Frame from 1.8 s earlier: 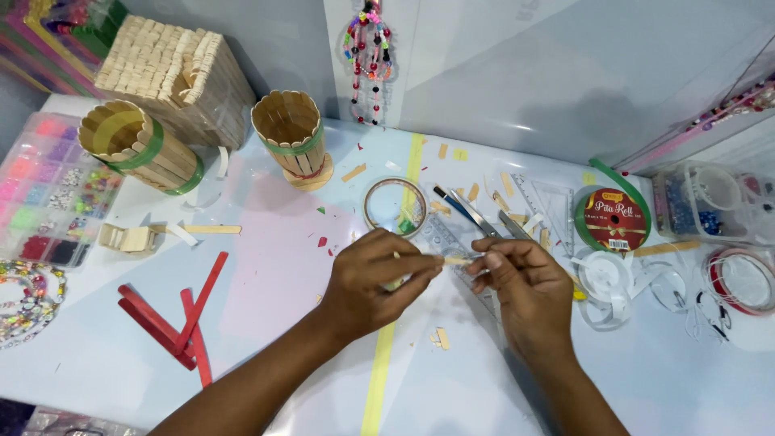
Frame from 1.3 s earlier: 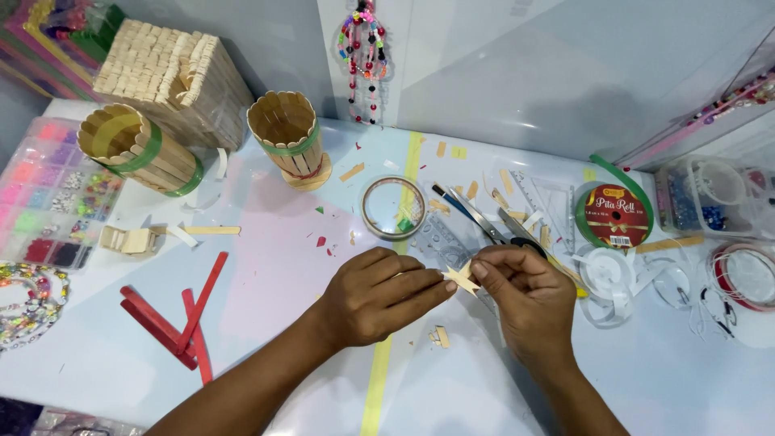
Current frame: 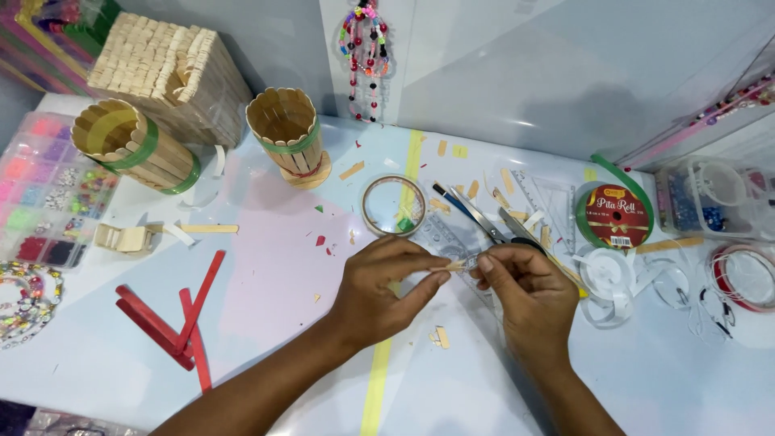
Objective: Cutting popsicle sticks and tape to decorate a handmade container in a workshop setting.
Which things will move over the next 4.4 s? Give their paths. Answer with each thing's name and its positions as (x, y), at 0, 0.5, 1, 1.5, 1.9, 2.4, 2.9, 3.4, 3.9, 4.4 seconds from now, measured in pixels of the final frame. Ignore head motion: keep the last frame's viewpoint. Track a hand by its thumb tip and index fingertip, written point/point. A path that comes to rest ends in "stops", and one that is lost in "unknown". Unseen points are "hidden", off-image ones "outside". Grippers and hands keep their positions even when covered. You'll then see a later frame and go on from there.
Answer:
left hand: (448, 274)/(451, 260) (438, 263)/(445, 255) (440, 263)/(450, 255) (433, 259)/(448, 254) (426, 257)/(436, 251) (433, 262)/(445, 256) (430, 280)/(450, 263) (440, 277)/(451, 266) (438, 273)/(452, 267) (438, 270)/(450, 268)
right hand: (481, 260)/(484, 256) (458, 275)/(460, 266) (451, 270)/(455, 259) (450, 272)/(452, 256) (469, 264)/(467, 250) (448, 274)/(449, 259) (449, 276)/(464, 261) stops

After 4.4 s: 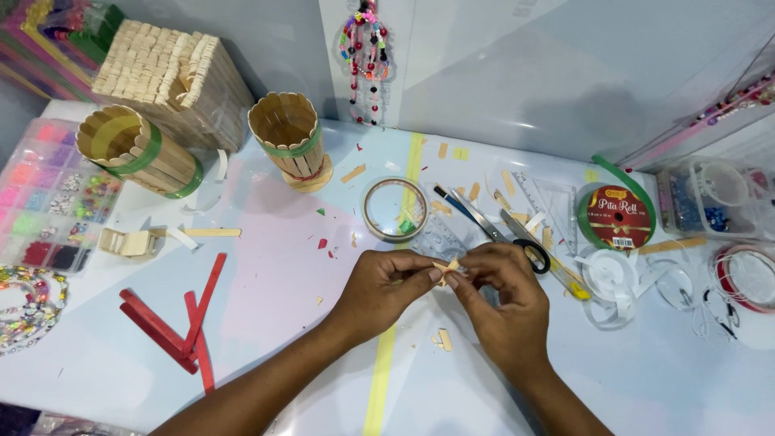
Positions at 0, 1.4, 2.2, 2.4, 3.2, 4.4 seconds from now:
small wooden popsicle-stick star: (447, 270) (443, 296) stops
yellow utility knife: (555, 265) (555, 265) (555, 265) (555, 265) (555, 265) (477, 297)
tiny red decoration piece: (444, 272) (457, 281) (443, 279) (441, 277) (446, 282) (431, 262)
left hand: (440, 272)/(451, 269) (453, 288)/(457, 273) (441, 277)/(444, 281) (441, 276)/(442, 285) (444, 283)/(444, 288) (426, 264)/(430, 263)
right hand: (449, 279)/(460, 262) (461, 285)/(471, 269) (451, 288)/(447, 269) (446, 287)/(444, 273) (460, 286)/(448, 274) (451, 286)/(442, 265)

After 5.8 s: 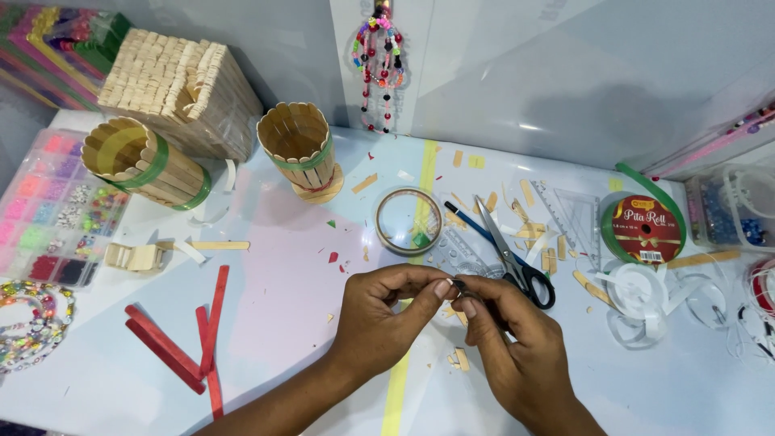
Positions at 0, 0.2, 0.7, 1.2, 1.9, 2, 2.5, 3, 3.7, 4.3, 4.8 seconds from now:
yellow utility knife: (498, 323) (498, 323) (495, 322) (495, 319) (501, 263) (503, 268) (506, 281) (506, 283) (505, 287) (501, 294) (510, 289)
tiny red decoration piece: (451, 282) (450, 282) (450, 281) (450, 280) (461, 228) (460, 234) (464, 242) stops
left hand: (448, 287)/(452, 284) (446, 286)/(453, 283) (446, 285)/(453, 282) (447, 284)/(453, 283) (454, 228)/(459, 225) (455, 235)/(462, 231) (460, 245)/(466, 241) (458, 245)/(465, 243) (457, 246)/(464, 242) (457, 245)/(463, 239) (456, 246)/(461, 246)
right hand: (468, 309)/(462, 282) (468, 308)/(461, 282) (467, 306)/(459, 280) (467, 305)/(459, 280) (474, 239)/(464, 225) (477, 246)/(465, 229) (480, 262)/(474, 239) (480, 262)/(474, 240) (475, 264)/(472, 241) (469, 263)/(468, 245) (479, 264)/(481, 244)

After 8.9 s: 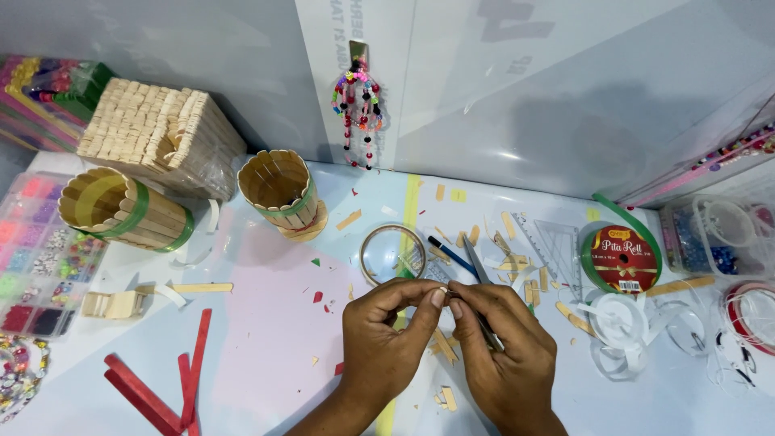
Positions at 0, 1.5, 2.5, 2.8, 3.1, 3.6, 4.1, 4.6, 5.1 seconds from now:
yellow utility knife: (489, 335) (484, 336) (480, 342) (478, 346) (479, 346) (481, 346) (482, 346) (493, 349) (484, 356)
tiny red decoration piece: (444, 289) (444, 290) (447, 289) hidden hidden hidden (438, 284) (459, 275) (449, 281)
left hand: (440, 295)/(445, 289) (440, 295)/(445, 290) (441, 294)/(448, 286) (437, 291)/(446, 280) (440, 290)/(446, 278) (437, 288)/(443, 278) (434, 289)/(443, 279) (432, 285)/(435, 280) (426, 290)/(421, 277)

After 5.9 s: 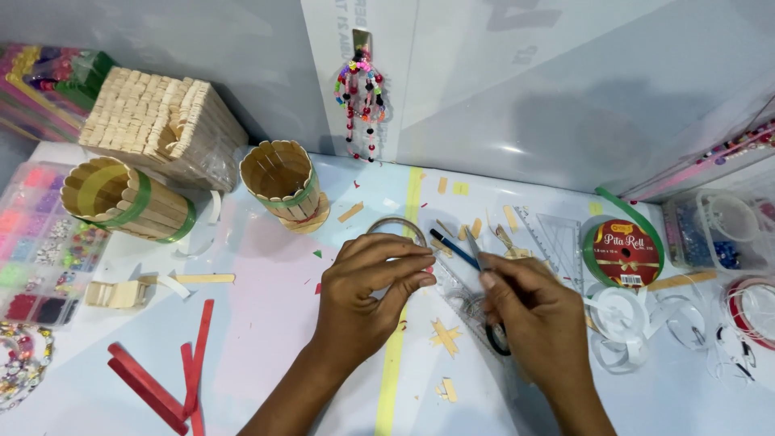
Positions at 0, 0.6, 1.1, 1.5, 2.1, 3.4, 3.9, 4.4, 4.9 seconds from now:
small wooden popsicle-stick star: (444, 338) (444, 338) (444, 338) (444, 338) (444, 338) (450, 335) (444, 330) (449, 289) (447, 286)
yellow utility knife: (523, 297) (562, 307) stops
tiny red decoration piece: (481, 269) (457, 286) (453, 286) (454, 290) (461, 290) (491, 275) (492, 275) (456, 292) (450, 292)
left hand: (431, 275)/(432, 261) (452, 292)/(462, 281) (448, 288)/(457, 278) (429, 272)/(462, 285) (432, 272)/(458, 282) (442, 337)/(445, 327) (439, 337)/(435, 330) (443, 296)/(440, 266) (445, 294)/(443, 267)
right hand: (487, 279)/(482, 257) (456, 299)/(463, 288) (452, 296)/(457, 278) (454, 298)/(456, 286) (460, 297)/(462, 288) (491, 281)/(495, 276) (492, 283)/(497, 277) (457, 299)/(461, 288) (450, 301)/(453, 290)

